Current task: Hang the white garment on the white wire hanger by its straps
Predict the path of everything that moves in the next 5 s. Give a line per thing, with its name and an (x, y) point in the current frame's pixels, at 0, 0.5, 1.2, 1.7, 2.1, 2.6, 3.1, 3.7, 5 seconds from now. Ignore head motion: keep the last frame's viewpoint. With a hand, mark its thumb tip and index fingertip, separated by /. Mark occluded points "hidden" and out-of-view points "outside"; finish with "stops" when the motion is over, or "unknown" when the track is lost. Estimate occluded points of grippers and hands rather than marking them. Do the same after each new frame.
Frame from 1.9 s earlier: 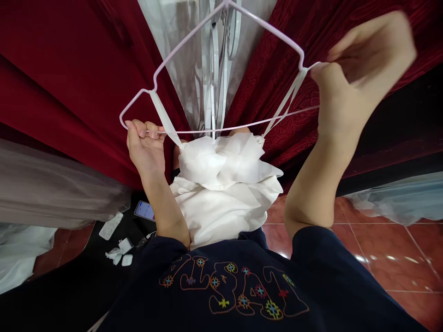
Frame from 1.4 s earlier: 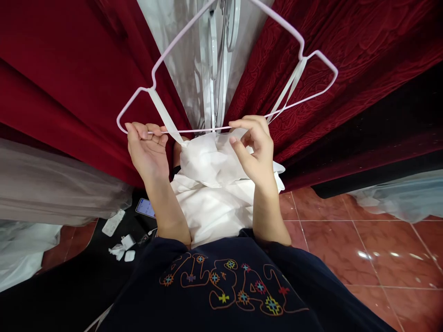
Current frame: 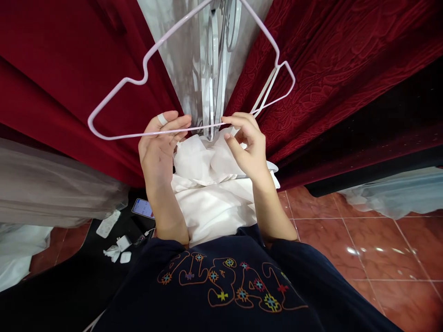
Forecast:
pale pinkish-white wire hanger: (204, 127) (204, 124) (205, 129) (215, 125) (223, 122) (224, 122) (229, 123) (221, 124) (226, 124)
left hand: (165, 123)/(174, 119) (159, 115)/(166, 124) (154, 112)/(162, 129) (167, 118)/(173, 127) (132, 138)/(132, 121) (144, 117)/(122, 90) (137, 91)/(136, 91) (113, 120)/(146, 131) (117, 121)/(150, 130)
right hand: (226, 136)/(220, 123) (267, 110)/(268, 99) (365, 115)/(367, 102) (246, 116)/(239, 113) (246, 114)/(239, 109) (249, 114)/(243, 109) (249, 115)/(244, 110) (353, 98)/(363, 86) (278, 111)/(297, 94)

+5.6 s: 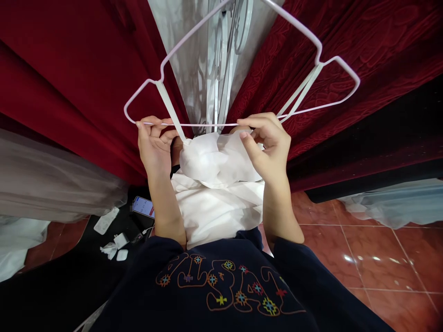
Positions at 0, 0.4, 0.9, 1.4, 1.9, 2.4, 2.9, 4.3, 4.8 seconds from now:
pale pinkish-white wire hanger: (232, 125) (229, 124) (231, 122) (211, 125) (209, 126) (205, 128) (213, 128) (227, 124) (222, 124)
left hand: (136, 114)/(160, 125) (180, 130)/(189, 127) (93, 119)/(97, 103) (172, 118)/(187, 125) (164, 116)/(176, 111) (162, 116)/(167, 102) (172, 117)/(178, 108) (116, 100)/(145, 106) (87, 116)/(142, 131)
right hand: (242, 134)/(237, 125) (237, 134)/(235, 123) (239, 134)/(237, 121) (256, 125)/(267, 105) (266, 103)/(272, 110) (349, 103)/(361, 86) (239, 126)/(234, 129) (243, 127)/(236, 130) (329, 109)/(334, 98)

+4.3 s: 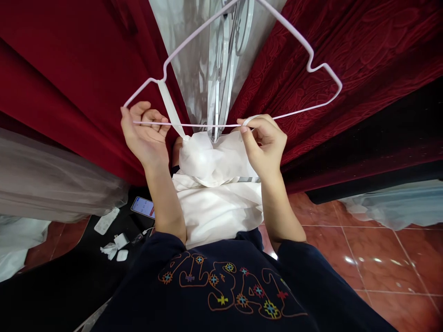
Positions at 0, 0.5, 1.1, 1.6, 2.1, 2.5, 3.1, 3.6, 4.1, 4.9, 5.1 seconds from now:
pale pinkish-white wire hanger: (227, 125) (222, 125) (226, 126) (224, 126) (212, 124) (223, 124) (212, 128) (213, 127) (214, 130) (218, 129) (218, 129)
left hand: (118, 101)/(146, 107) (88, 117)/(143, 132) (101, 111)/(143, 130) (119, 106)/(156, 124) (147, 114)/(171, 112) (93, 122)/(107, 109) (133, 124)/(186, 131) (123, 117)/(179, 132) (124, 115)/(177, 133) (133, 117)/(181, 133) (133, 119)/(182, 134)
right hand: (243, 128)/(236, 131) (328, 111)/(334, 100) (310, 77)/(337, 58) (218, 146)/(215, 125) (218, 131)/(213, 124) (224, 134)/(218, 122) (222, 140)/(217, 122) (266, 121)/(263, 118) (366, 73)/(345, 63) (312, 125)/(303, 121) (252, 139)/(270, 103)

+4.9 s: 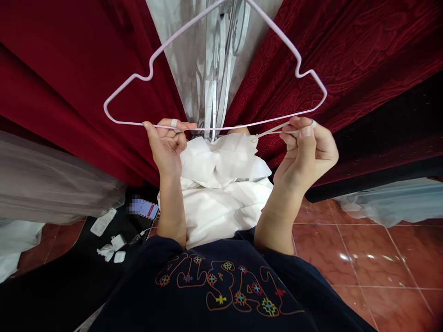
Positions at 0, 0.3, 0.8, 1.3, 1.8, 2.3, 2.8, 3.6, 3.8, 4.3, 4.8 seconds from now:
pale pinkish-white wire hanger: (216, 129) (216, 129) (224, 129) (221, 129) (224, 129) (228, 128) (224, 127) (223, 127) (225, 125) stops
left hand: (130, 117)/(179, 133) (130, 119)/(180, 134) (143, 127)/(157, 118) (117, 122)/(107, 106) (163, 106)/(155, 93) (123, 93)/(138, 93) (91, 87)/(111, 94) (103, 93)/(123, 97) (106, 94)/(125, 98) (108, 95)/(127, 97) (110, 95)/(126, 99)
right hand: (308, 125)/(299, 121) (249, 139)/(267, 104) (252, 131)/(263, 101) (249, 124)/(258, 107) (248, 124)/(254, 107) (252, 126)/(255, 105) (344, 110)/(358, 95) (295, 96)/(328, 63) (314, 103)/(325, 93) (271, 117)/(285, 111) (245, 141)/(243, 122)

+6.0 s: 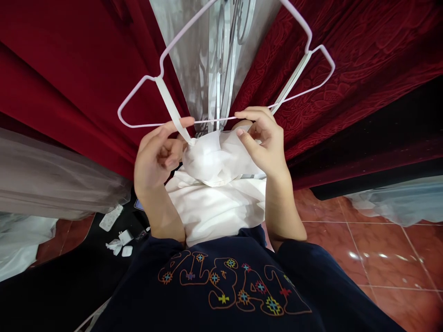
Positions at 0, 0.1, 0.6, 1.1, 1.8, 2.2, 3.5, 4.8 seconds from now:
pale pinkish-white wire hanger: (223, 119) (220, 121) (219, 119) (209, 119) (209, 124) (210, 125) (231, 120) (241, 115)
left hand: (166, 122)/(189, 128) (113, 105)/(163, 107) (138, 119)/(149, 113) (160, 107)/(188, 130) (153, 104)/(177, 132) (162, 105)/(178, 134) (123, 127)/(123, 125) (116, 98)/(150, 104)
right hand: (238, 131)/(234, 118) (238, 131)/(234, 119) (235, 133)/(229, 119) (273, 102)/(277, 92) (287, 85)/(290, 97) (384, 80)/(363, 61) (264, 108)/(258, 108) (278, 102)/(271, 99)

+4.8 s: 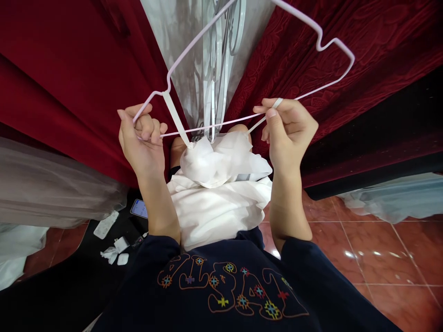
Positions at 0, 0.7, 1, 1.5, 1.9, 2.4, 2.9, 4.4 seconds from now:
pale pinkish-white wire hanger: (235, 121) (221, 126) (221, 127) (224, 125) (227, 125) (228, 122) (230, 123) (217, 129)
white garment with straps: (221, 184) (220, 185) (219, 186) (219, 187) (214, 188) (213, 189) (213, 187) (220, 182)
left hand: (114, 105)/(147, 110) (101, 92)/(126, 102) (97, 90)/(124, 103) (107, 93)/(130, 104) (145, 118)/(167, 130) (184, 135)/(189, 132) (104, 90)/(135, 83) (147, 113)/(169, 139)
right hand: (269, 109)/(263, 105) (316, 68)/(320, 61) (312, 58)/(312, 65) (270, 108)/(264, 100) (224, 124)/(221, 127) (222, 123)/(219, 126) (224, 124)/(221, 128) (364, 78)/(364, 44)

